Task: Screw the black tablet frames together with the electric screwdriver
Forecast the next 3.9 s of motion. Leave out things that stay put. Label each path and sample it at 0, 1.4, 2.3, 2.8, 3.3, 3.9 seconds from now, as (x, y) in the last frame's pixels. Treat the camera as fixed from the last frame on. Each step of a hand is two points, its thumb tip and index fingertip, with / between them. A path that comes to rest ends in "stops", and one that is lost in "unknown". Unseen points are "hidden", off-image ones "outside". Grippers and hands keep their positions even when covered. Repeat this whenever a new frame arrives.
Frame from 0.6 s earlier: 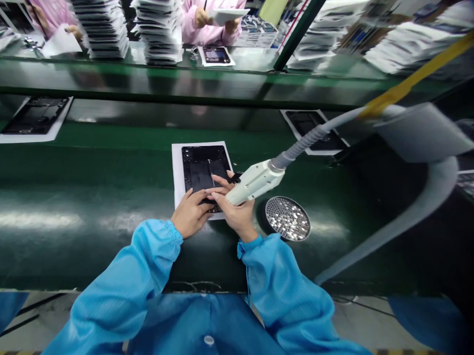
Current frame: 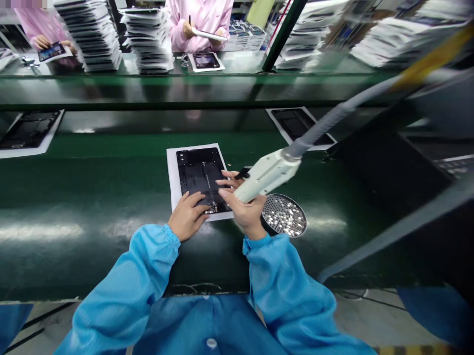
white electric screwdriver: (267, 175) (320, 161) (317, 161) (315, 161) (323, 157) (236, 181)
right hand: (221, 190)/(226, 178) (287, 181)/(298, 171) (285, 180)/(294, 165) (285, 181)/(295, 165) (279, 184)/(290, 167) (211, 206)/(213, 196)

